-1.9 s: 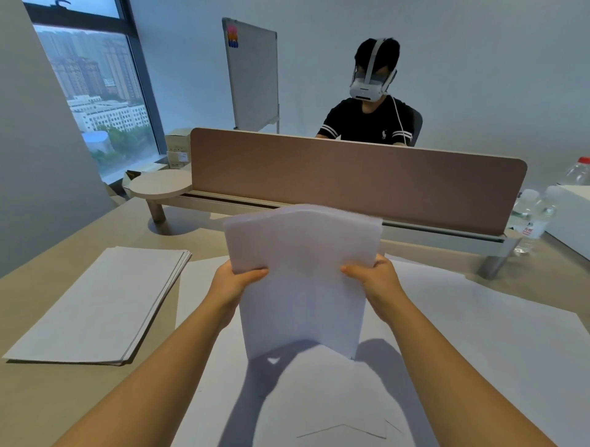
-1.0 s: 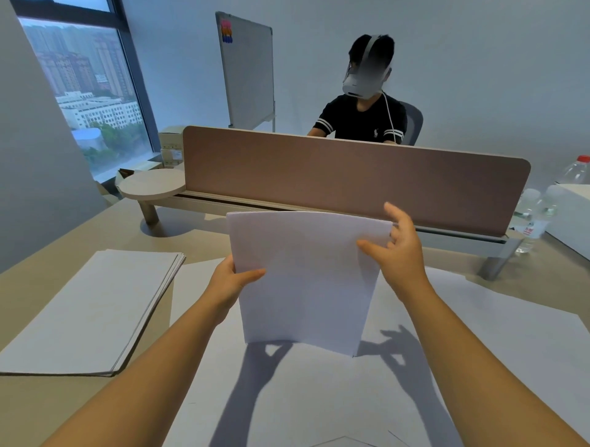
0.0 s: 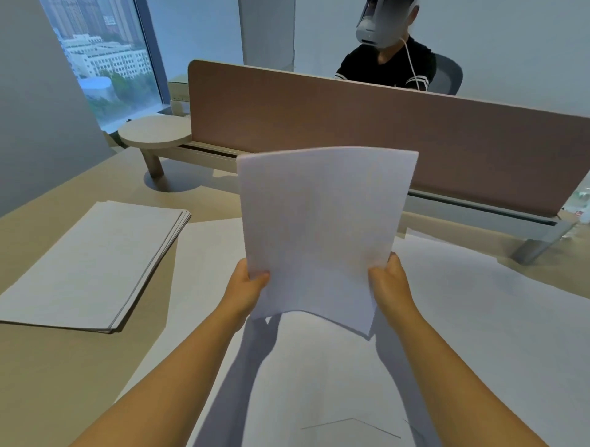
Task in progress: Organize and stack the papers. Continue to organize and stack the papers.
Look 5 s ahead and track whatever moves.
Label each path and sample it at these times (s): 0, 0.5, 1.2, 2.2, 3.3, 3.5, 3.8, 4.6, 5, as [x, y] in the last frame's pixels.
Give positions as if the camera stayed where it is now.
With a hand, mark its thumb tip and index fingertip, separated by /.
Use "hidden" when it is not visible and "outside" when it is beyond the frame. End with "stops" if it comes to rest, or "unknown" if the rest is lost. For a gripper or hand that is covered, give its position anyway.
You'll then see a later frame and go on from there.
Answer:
sheaf of white paper: [323, 238] [179, 254] [114, 266] [103, 259] stops
sheaf of white paper: hidden hidden hidden [295, 360] [319, 354] [321, 350] [316, 352] [367, 363] [368, 364]
left hand: [279, 268]/[272, 253] [106, 245]/[114, 237] [49, 260]/[52, 245] [248, 338]/[226, 307] [284, 332]/[269, 281] [288, 314]/[265, 282] [281, 321]/[266, 305] [334, 321]/[322, 283] [322, 314]/[300, 294]
right hand: [370, 264]/[370, 247] [228, 254]/[223, 254] [167, 259]/[156, 260] [338, 341]/[366, 315] [361, 331]/[384, 309] [362, 319]/[390, 309] [357, 334]/[365, 329] [410, 341]/[445, 326] [419, 337]/[450, 336]

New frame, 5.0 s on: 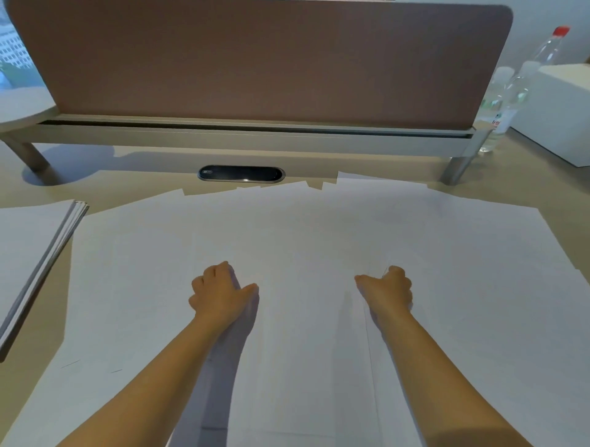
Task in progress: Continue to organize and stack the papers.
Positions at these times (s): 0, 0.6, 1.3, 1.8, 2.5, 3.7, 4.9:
sheaf of white paper: [309, 318] [309, 299] [311, 310] [286, 319] [267, 318] [269, 307] [213, 291]
left hand: [252, 280]/[227, 266] [244, 291]/[239, 279] [240, 274]/[238, 273] [215, 280]/[214, 289] [182, 282]/[185, 294] [204, 292]/[198, 290] [132, 299]/[123, 305]
right hand: [355, 279]/[387, 270] [349, 270]/[355, 260] [386, 271]/[376, 280] [347, 271]/[342, 284] [347, 319]/[349, 317] [336, 274]/[346, 285] [287, 272]/[282, 273]

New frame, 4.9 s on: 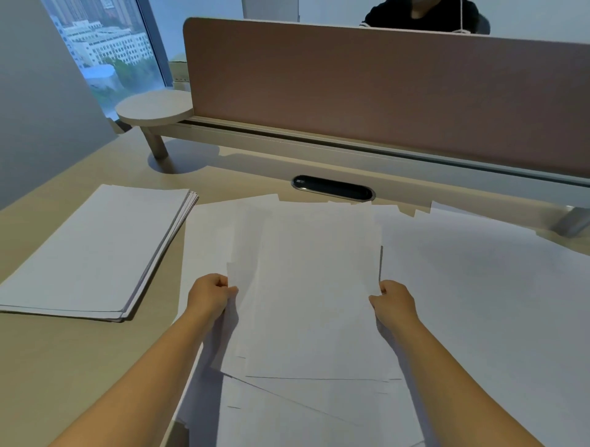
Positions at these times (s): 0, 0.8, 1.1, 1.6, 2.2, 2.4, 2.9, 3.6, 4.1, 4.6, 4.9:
sheaf of white paper: [306, 300] [298, 305] [309, 304] [318, 308] [351, 309] [400, 330] [455, 208] [421, 242] [425, 239] [415, 240] [406, 230]
left hand: [233, 290]/[229, 294] [231, 285]/[229, 285] [241, 276]/[231, 295] [271, 286]/[269, 288] [292, 292]/[289, 276] [332, 301]/[333, 282] [353, 204]/[357, 190] [354, 240]/[352, 222] [360, 191]/[350, 166] [351, 228]/[340, 209] [342, 258]/[332, 237]
right hand: [377, 296]/[378, 298] [357, 291]/[375, 283] [368, 297]/[369, 292] [384, 314]/[396, 306] [404, 317]/[406, 317] [452, 337]/[444, 319] [507, 237]/[506, 211] [470, 246]/[469, 228] [484, 206]/[489, 186] [458, 244]/[470, 230] [454, 271]/[449, 257]

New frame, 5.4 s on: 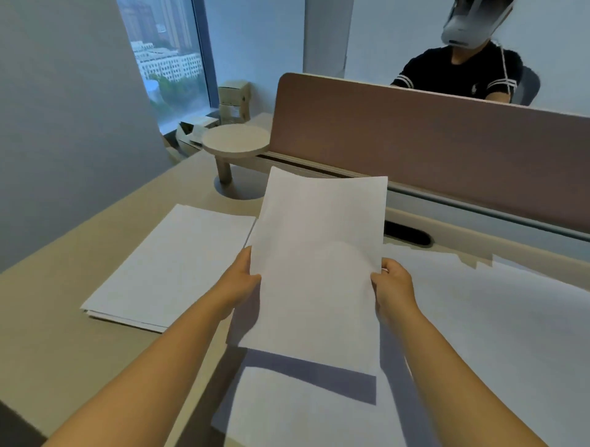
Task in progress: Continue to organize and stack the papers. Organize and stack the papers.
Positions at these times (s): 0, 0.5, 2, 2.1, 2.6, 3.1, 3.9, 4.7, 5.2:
sheaf of white paper: [315, 269] [204, 274] [167, 263] stops
sheaf of white paper: hidden hidden [378, 379] [376, 377] [367, 391] [399, 398] [418, 406] [398, 402] [380, 360]
left hand: [273, 265]/[264, 243] [128, 258]/[137, 251] [340, 337]/[311, 306] [346, 335]/[319, 303] [320, 350]/[289, 324] [361, 366]/[328, 319] [371, 364]/[335, 341] [336, 361]/[332, 367] [328, 327]/[306, 309]
right hand: [367, 276]/[360, 262] [236, 270]/[235, 268] [414, 367]/[442, 333] [406, 365]/[428, 326] [431, 351]/[426, 356] [447, 365]/[480, 351] [495, 386]/[492, 398] [465, 384]/[478, 389] [451, 349]/[470, 338]

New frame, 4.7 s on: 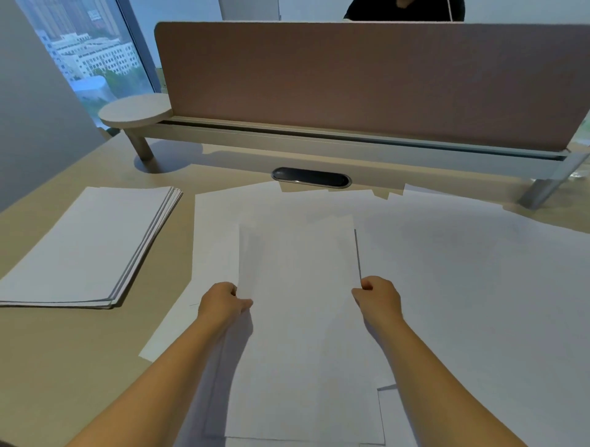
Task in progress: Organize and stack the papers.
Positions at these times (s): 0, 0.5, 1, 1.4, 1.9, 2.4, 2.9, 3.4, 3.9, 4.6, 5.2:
sheaf of white paper: [300, 323] [291, 293] [283, 272] [272, 269] [261, 280] [267, 293] [232, 298] [174, 242] [83, 88] [164, 192] [170, 176]
left hand: [246, 300]/[235, 303] [239, 272]/[222, 261] [240, 243]/[213, 234] [237, 240]/[217, 223] [215, 265]/[192, 262] [223, 279]/[190, 275] [182, 293]/[182, 289] [122, 246]/[122, 238] [33, 149]/[23, 130] [118, 229]/[114, 213] [105, 172]/[94, 152]
right hand: [363, 297]/[365, 296] [352, 270]/[373, 259] [329, 255]/[363, 241] [304, 242]/[330, 228] [300, 257]/[327, 243] [312, 272]/[337, 267] [274, 290]/[270, 278] [219, 222]/[220, 207] [160, 129]/[177, 127] [206, 206]/[219, 192] [219, 155]/[231, 140]

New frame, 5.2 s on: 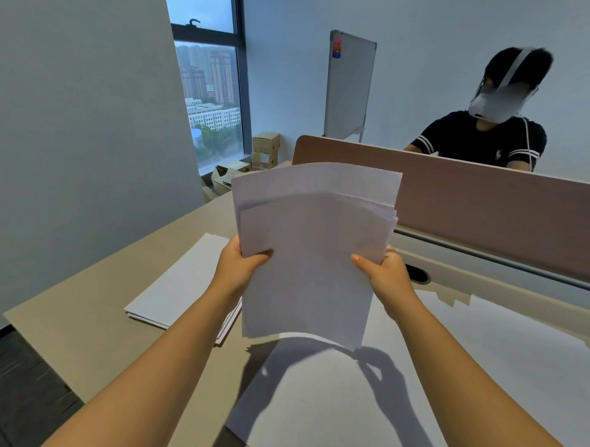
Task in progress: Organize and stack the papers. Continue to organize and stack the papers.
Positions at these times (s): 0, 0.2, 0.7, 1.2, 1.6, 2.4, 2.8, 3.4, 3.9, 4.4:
sheaf of white paper: [312, 260] [307, 277] [307, 278] [314, 262] [320, 271] [210, 279] [207, 284] stops
left hand: [270, 248]/[262, 230] [270, 253]/[258, 231] [268, 257]/[260, 238] [280, 281]/[274, 267] [281, 300]/[274, 284] [166, 264]/[170, 264] [183, 268]/[188, 262] [314, 321]/[308, 314] [340, 374]/[315, 342] [357, 371]/[338, 336]
right hand: [353, 252]/[358, 239] [363, 243]/[390, 209] [358, 232]/[368, 202] [344, 283]/[349, 272] [358, 301]/[359, 286] [254, 284]/[252, 282] [260, 285]/[267, 283] [409, 358]/[424, 351] [443, 432]/[487, 407] [424, 390]/[449, 374]

